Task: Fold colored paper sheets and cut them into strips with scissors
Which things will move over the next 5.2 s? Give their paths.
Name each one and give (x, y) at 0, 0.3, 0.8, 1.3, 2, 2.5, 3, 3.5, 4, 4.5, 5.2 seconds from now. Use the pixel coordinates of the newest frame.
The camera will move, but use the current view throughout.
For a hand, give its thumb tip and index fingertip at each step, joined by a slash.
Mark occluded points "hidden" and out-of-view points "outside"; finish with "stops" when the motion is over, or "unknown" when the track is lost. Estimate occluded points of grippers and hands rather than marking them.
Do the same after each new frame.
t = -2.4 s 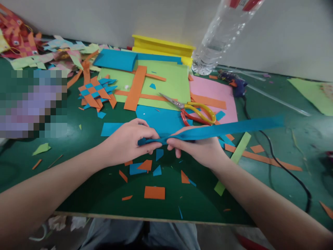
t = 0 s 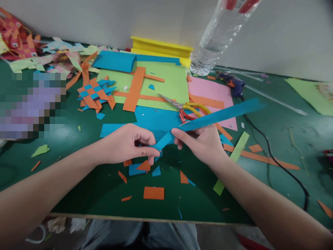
long folded blue paper strip: (200, 122) (196, 122) (191, 123) (185, 121) (182, 134) (176, 130) (173, 131) (172, 129) (170, 132) (166, 136) (163, 135)
left hand: (161, 154)/(150, 163) (160, 149)/(145, 155) (153, 138)/(140, 145) (147, 129)/(138, 135) (157, 138)/(152, 139) (158, 137)/(150, 139) (159, 139)/(147, 141) (156, 136)/(147, 138) (158, 142)/(154, 136) (156, 142)/(151, 143) (153, 139)/(149, 139)
right hand: (169, 132)/(177, 142) (172, 128)/(179, 139) (177, 122)/(180, 129) (178, 121)/(183, 129) (169, 135)/(167, 140) (170, 131)/(175, 138) (169, 132)/(175, 140) (171, 129)/(179, 136) (169, 133)/(175, 140) (168, 136)/(173, 144) (169, 135)/(171, 139)

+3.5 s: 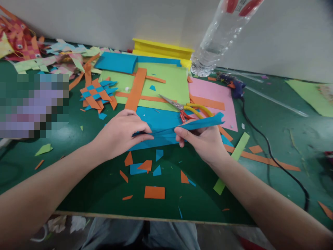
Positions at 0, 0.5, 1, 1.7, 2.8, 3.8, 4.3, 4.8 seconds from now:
long folded blue paper strip: (173, 130) (171, 133) (167, 136) (164, 135) (159, 124) (157, 133) stops
left hand: (157, 136)/(148, 138) (159, 142)/(155, 137) (157, 142)/(152, 143) (154, 139)/(151, 139) (149, 127)/(143, 128) (153, 133)/(157, 133) (154, 135)/(158, 134) (155, 136)/(157, 132)
right hand: (172, 129)/(180, 137) (170, 133)/(176, 140) (169, 136)/(174, 144) (170, 135)/(172, 140) (177, 123)/(180, 128) (167, 139)/(162, 135) (166, 142)/(163, 134) (166, 139)/(166, 142)

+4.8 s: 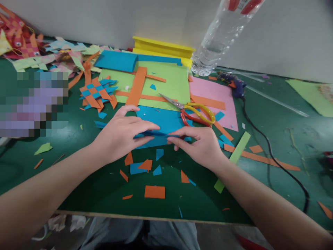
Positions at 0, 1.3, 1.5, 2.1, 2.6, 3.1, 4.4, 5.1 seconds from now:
long folded blue paper strip: (155, 133) (154, 141) (155, 139) (156, 131) (157, 132) (161, 116) (160, 122) (159, 122)
left hand: (155, 135)/(157, 131) (159, 142)/(162, 139) (159, 140)/(162, 136) (153, 133)/(154, 129) (151, 133)/(150, 129) (130, 110)/(130, 106) (150, 130)/(153, 127) (146, 123)/(154, 118)
right hand: (167, 138)/(167, 142) (163, 147)/(164, 148) (166, 145)/(166, 147) (173, 136)/(175, 141) (175, 137)/(178, 141) (191, 126)/(196, 128) (200, 111)/(198, 105) (189, 117)/(192, 110)

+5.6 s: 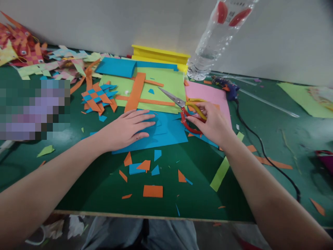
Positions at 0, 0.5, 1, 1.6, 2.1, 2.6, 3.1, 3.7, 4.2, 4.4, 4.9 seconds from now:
long folded blue paper strip: (156, 125) (153, 125) (151, 127) (153, 129) stops
scissors with red and yellow handles: (185, 105) (190, 112) (187, 125) (185, 128) stops
left hand: (149, 134)/(155, 125) (147, 130)/(150, 130) (147, 129)/(153, 122) (146, 128)/(155, 127) (147, 128)/(156, 128) (146, 128)/(156, 128) (145, 127)/(156, 128) (146, 128)/(157, 129) stops
right hand: (188, 118)/(192, 107) (193, 125)/(194, 112) (193, 139)/(188, 122) (193, 137)/(184, 121) (194, 134)/(185, 120) (194, 134)/(185, 121) (190, 136)/(182, 121) stops

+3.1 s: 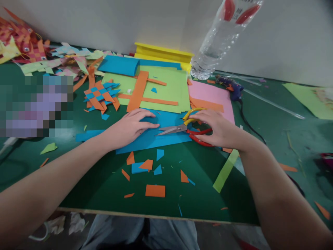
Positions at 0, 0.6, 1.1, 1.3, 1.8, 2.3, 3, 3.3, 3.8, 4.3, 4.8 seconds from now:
left hand: (148, 126)/(159, 127) (149, 128)/(160, 129) (149, 128)/(159, 129) (149, 129)/(160, 128) (149, 129)/(160, 128) (147, 129)/(160, 128) (145, 128)/(159, 128) (144, 128)/(159, 128) (152, 125)/(159, 125) (146, 133)/(158, 129) (147, 127)/(162, 127)
right hand: (194, 136)/(186, 121) (195, 135)/(187, 120) (197, 136)/(188, 121) (196, 137)/(188, 122) (195, 136)/(186, 122) (192, 139)/(183, 125) (189, 140)/(180, 127) (191, 141)/(181, 126) (193, 139)/(186, 126) (196, 139)/(188, 126) (197, 138)/(188, 126)

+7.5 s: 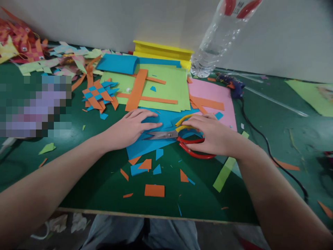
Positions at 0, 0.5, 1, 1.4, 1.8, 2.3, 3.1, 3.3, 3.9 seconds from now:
scissors with red and yellow handles: (176, 133) (175, 133) (176, 133) (176, 133) (179, 132) (182, 130) (184, 129) stops
left hand: (144, 127)/(161, 126) (144, 128)/(161, 126) (146, 128)/(161, 127) (147, 125)/(160, 124) (145, 129)/(153, 126) (149, 128)/(159, 124) (143, 133)/(133, 131) (140, 131)/(134, 133) (149, 127)/(142, 132)
right hand: (185, 142)/(179, 130) (185, 141)/(178, 127) (186, 141)/(180, 127) (186, 141)/(179, 128) (188, 141)/(182, 129) (192, 139)/(184, 127) (193, 139)/(185, 126) stops

